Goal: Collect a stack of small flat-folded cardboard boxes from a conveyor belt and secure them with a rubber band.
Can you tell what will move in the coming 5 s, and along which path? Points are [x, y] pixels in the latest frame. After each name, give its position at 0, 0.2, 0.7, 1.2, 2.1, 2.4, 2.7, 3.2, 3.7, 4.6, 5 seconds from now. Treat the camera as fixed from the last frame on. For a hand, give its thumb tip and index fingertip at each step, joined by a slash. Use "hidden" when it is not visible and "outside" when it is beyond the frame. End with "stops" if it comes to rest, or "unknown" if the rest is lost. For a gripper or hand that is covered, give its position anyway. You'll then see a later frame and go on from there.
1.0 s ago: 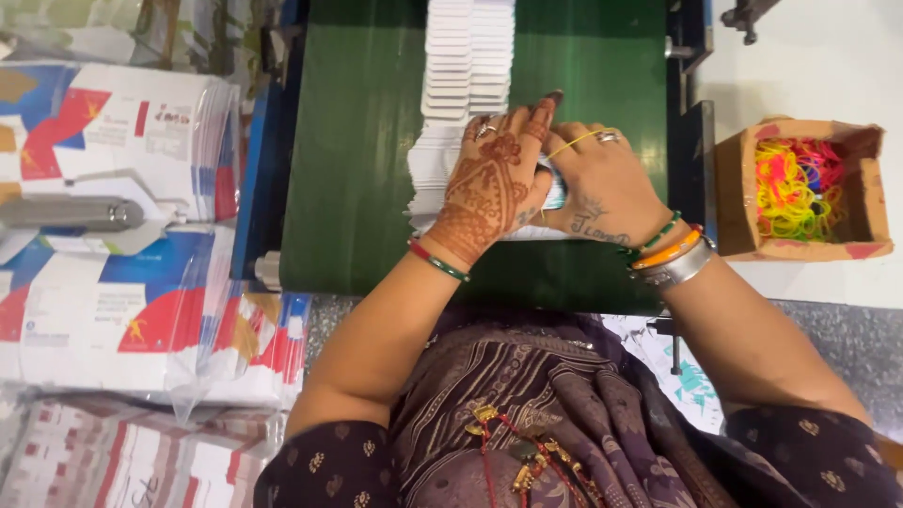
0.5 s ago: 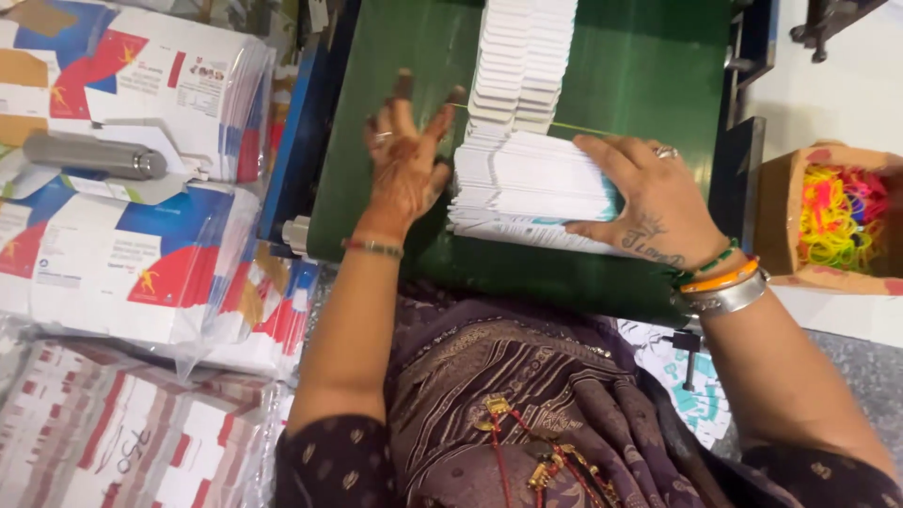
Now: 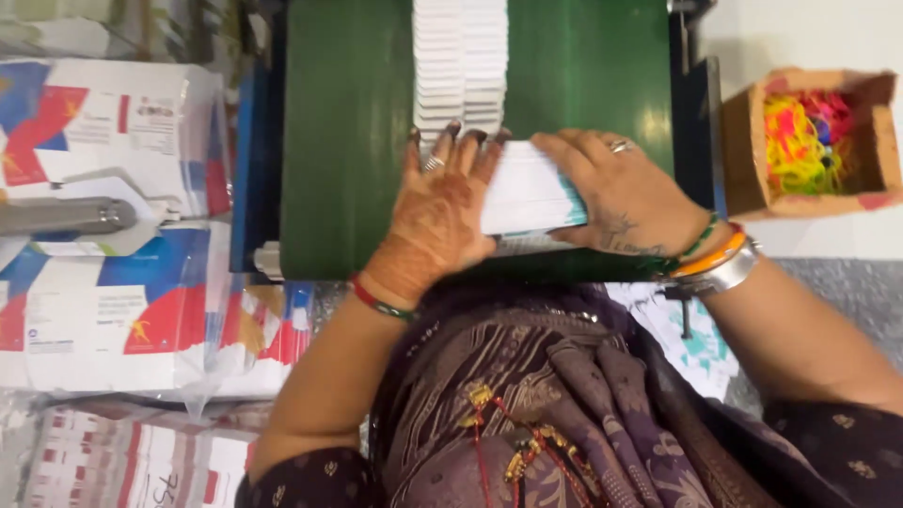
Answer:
stack of white and teal folded boxes: [519, 190] [540, 183] [559, 220] outside outside stops
row of overlapping white folded boxes: [460, 63] [460, 63] [460, 63] [460, 63] [460, 63] [460, 63] [460, 63] [465, 115] [477, 72] [481, 139] [481, 139]
yellow rubber band: hidden hidden hidden hidden hidden [552, 316] [495, 286] hidden hidden hidden hidden
left hand: [501, 238]/[489, 124] [488, 235]/[488, 137] [564, 326]/[590, 199] [595, 299]/[600, 232] [519, 294]/[510, 253] [517, 306]/[520, 288] [462, 292]/[442, 268] [443, 180]/[443, 163] [441, 102]/[418, 67] [403, 138]/[408, 122] [412, 138]/[412, 113]
right hand: [558, 239]/[540, 137] [659, 217]/[663, 122] [623, 243]/[650, 166] outside [815, 137]/[806, 137] [563, 314]/[570, 316] [587, 316]/[579, 339] [524, 146]/[489, 160] [519, 82]/[524, 66] [505, 142]/[508, 112] [504, 138]/[509, 106]

